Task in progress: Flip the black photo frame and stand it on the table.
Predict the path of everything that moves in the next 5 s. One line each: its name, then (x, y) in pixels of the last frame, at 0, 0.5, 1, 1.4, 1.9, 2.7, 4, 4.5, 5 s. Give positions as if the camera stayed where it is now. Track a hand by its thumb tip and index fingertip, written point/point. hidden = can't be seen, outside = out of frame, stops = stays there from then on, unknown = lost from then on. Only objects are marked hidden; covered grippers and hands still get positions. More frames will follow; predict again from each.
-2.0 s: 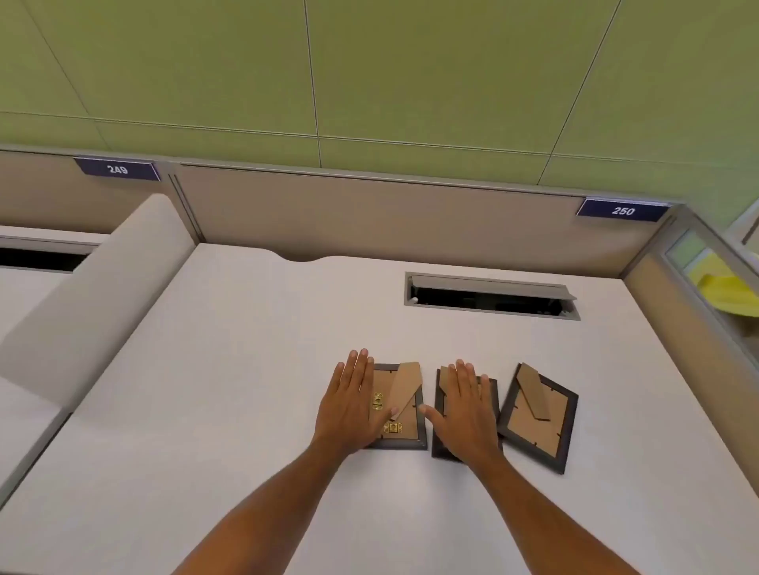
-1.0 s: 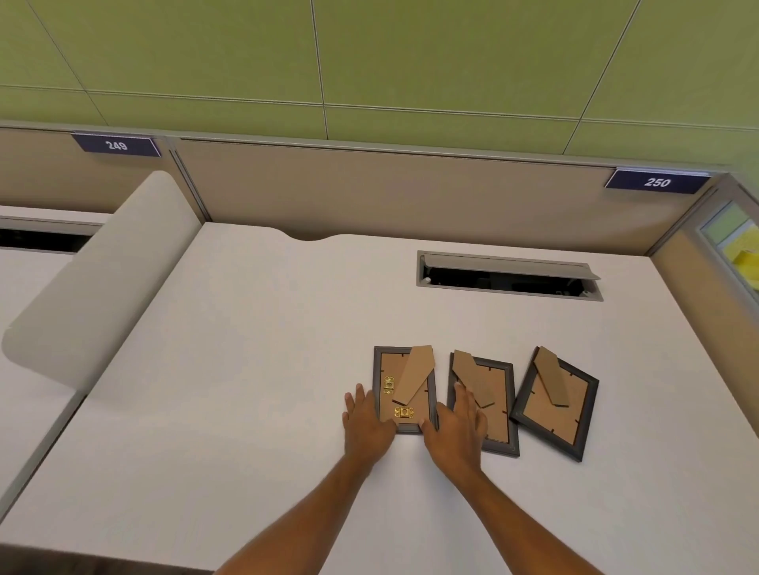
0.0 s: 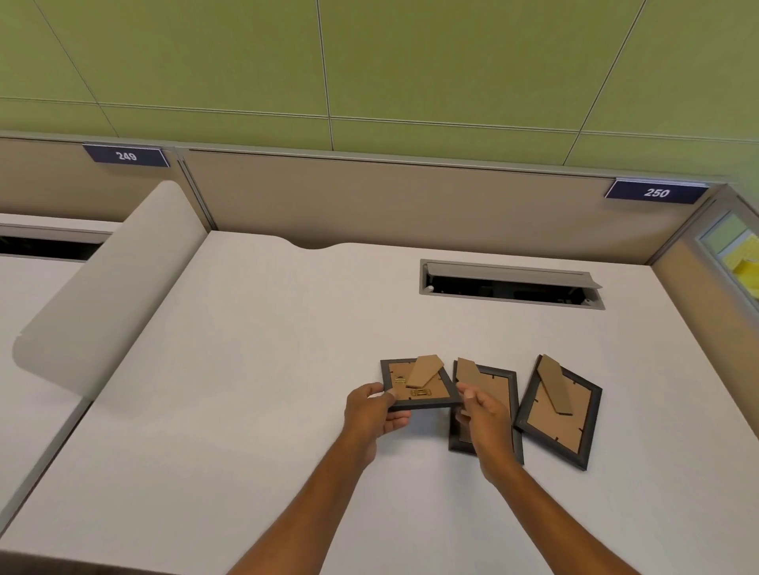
black photo frame with flower picture: (421, 383) (427, 392) (422, 389) (418, 388) (417, 387) (418, 397) (323, 333) (317, 336) (314, 333)
left hand: (392, 395)/(384, 389) (392, 390)/(397, 394) (373, 356)/(384, 373) (378, 363)/(390, 377) (374, 366)/(392, 374) (366, 373)/(394, 384) (282, 311)/(305, 315) (276, 314)/(298, 318) (270, 333)/(289, 343)
right hand: (470, 392)/(457, 385) (460, 410)/(452, 385) (451, 391)/(445, 380) (451, 385)/(444, 381) (454, 376)/(445, 380) (451, 374)/(443, 384) (343, 288)/(327, 306) (333, 291)/(319, 306) (334, 295)/(328, 308)

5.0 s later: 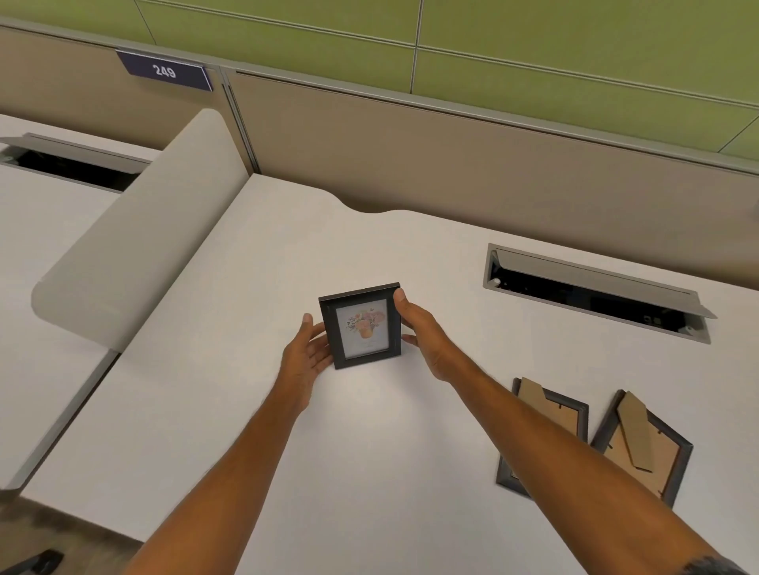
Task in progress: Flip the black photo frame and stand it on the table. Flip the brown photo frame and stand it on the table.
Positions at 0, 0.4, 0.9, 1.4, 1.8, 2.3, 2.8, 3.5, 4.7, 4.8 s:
brown photo frame with donut picture: (642, 452) (642, 452) (642, 452) (642, 452) (642, 452) (636, 464) (644, 465) (667, 456) (612, 435) (604, 439)
left hand: (312, 318)/(330, 328) (310, 381)/(327, 393) (432, 422)/(444, 436) (576, 468)/(578, 470) (595, 470)/(591, 451) (599, 475)/(590, 450) (609, 476)/(604, 449) (612, 445)/(642, 426) (575, 414)/(575, 399) (568, 413)/(568, 400)
right hand: (396, 292)/(381, 298) (438, 327)/(425, 335) (535, 409)/(517, 410) (676, 485)/(657, 483) (688, 516)/(681, 516) (677, 516)/(673, 514) (669, 517)/(672, 511) (730, 505)/(718, 501) (713, 443)/(660, 448) (703, 438)/(647, 443)

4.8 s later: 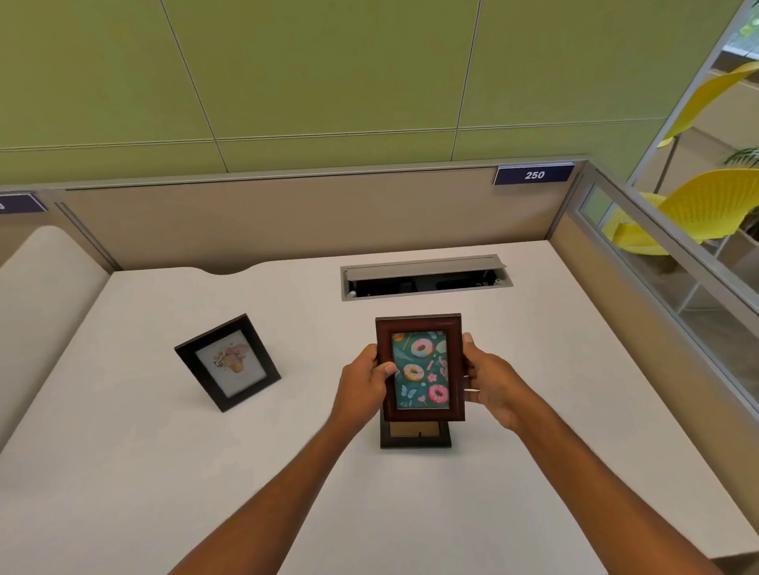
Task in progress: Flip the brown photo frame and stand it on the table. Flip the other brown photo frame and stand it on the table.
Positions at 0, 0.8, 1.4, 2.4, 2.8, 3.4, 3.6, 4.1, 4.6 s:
brown photo frame with donut picture: (421, 369) (362, 368) (327, 329) (320, 323) stops
brown photo frame with birthday picture: (416, 427) (416, 427) (416, 427) (416, 427) (416, 427) (416, 427) (416, 427) (413, 403) (407, 409)
left hand: (387, 359)/(389, 352) (329, 363)/(333, 357) (296, 332)/(304, 320) (295, 338)/(292, 321) (310, 371)/(283, 355) (346, 397)/(346, 384) (359, 407)/(362, 396) (378, 416)/(381, 407) (395, 427)/(394, 415)
right hand: (466, 337)/(444, 358) (396, 327)/(377, 351) (357, 289)/(340, 310) (347, 288)/(332, 308) (357, 292)/(349, 310) (419, 347)/(421, 347) (430, 385)/(443, 379) (428, 406)/(442, 398) (445, 416)/(448, 392)

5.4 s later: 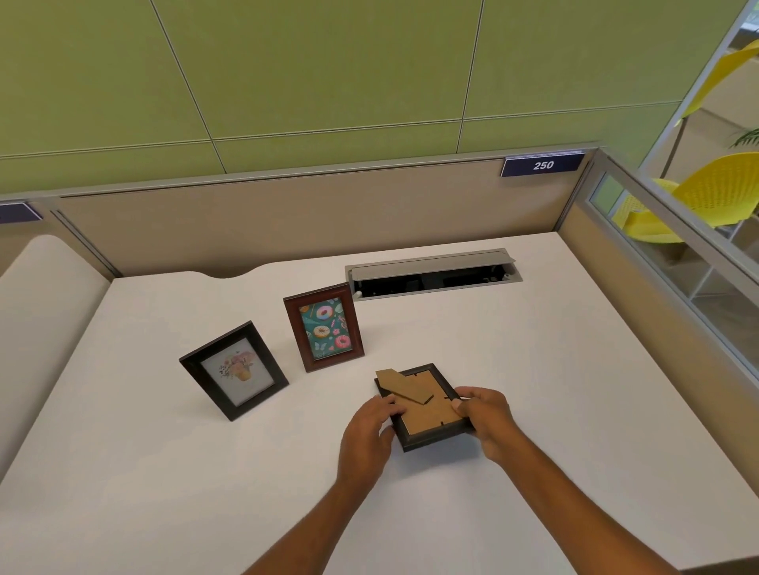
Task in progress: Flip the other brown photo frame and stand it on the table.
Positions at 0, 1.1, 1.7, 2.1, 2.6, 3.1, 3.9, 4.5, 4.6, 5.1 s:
brown photo frame with birthday picture: (425, 405) (413, 374) (405, 376) (395, 373) (404, 367) (420, 346) (414, 309) stops
left hand: (394, 426)/(399, 405) (368, 380)/(377, 365) (365, 364)/(369, 352) (357, 357)/(361, 346) (367, 351)/(376, 337) (383, 332)/(387, 321) (371, 310)/(377, 288) (377, 317)/(370, 285) (381, 318)/(370, 288) (395, 359)/(378, 333)
right hand: (456, 406)/(458, 393) (447, 380)/(442, 368) (437, 366)/(432, 364) (426, 357)/(420, 360) (422, 324)/(409, 343) (448, 306)/(430, 323) (448, 267)/(426, 285) (445, 270)/(423, 283) (446, 271)/(424, 282) (454, 277)/(436, 289)

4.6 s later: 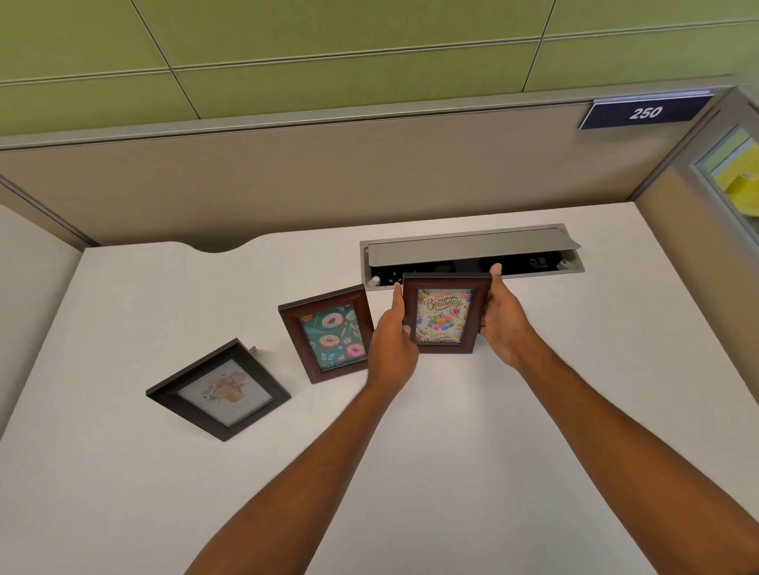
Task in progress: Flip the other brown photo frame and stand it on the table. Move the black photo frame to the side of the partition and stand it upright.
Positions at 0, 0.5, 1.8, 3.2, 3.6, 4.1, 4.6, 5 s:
black photo frame with flower picture: (223, 390) (223, 390) (223, 390) (150, 350) (77, 298) (66, 262) stops
left hand: (404, 328)/(392, 286) (420, 383)/(400, 346) (171, 451)/(204, 450) (60, 350)/(122, 335) outside/(44, 278) outside/(33, 246) outside/(33, 245) outside/(43, 266)
right hand: (495, 271)/(462, 281) (506, 281)/(478, 292) (269, 405)/(272, 405) (160, 318)/(136, 333) (88, 261)/(69, 285) (70, 222)/(85, 246) (73, 221)/(87, 236) (71, 221)/(83, 233)

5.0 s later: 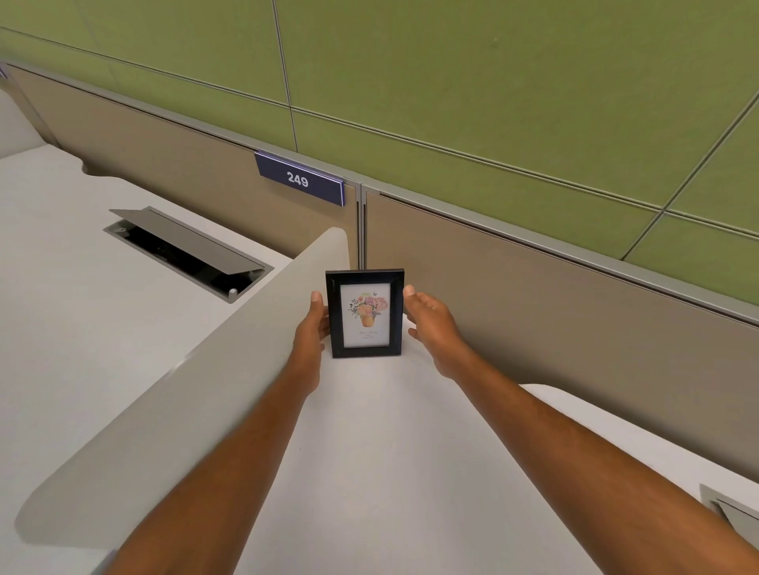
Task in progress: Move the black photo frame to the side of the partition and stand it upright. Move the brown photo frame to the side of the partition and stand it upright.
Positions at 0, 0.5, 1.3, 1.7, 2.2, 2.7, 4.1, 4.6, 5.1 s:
brown photo frame with donut picture: outside outside outside outside outside outside outside (720, 539) (701, 483)
left hand: (318, 297)/(342, 307) (323, 389)/(328, 388) outside outside outside outside (690, 567)/outside (696, 439)/(709, 470) (680, 395)/(699, 434)
right hand: (407, 289)/(397, 297) (420, 348)/(418, 350) outside outside outside outside outside outside outside

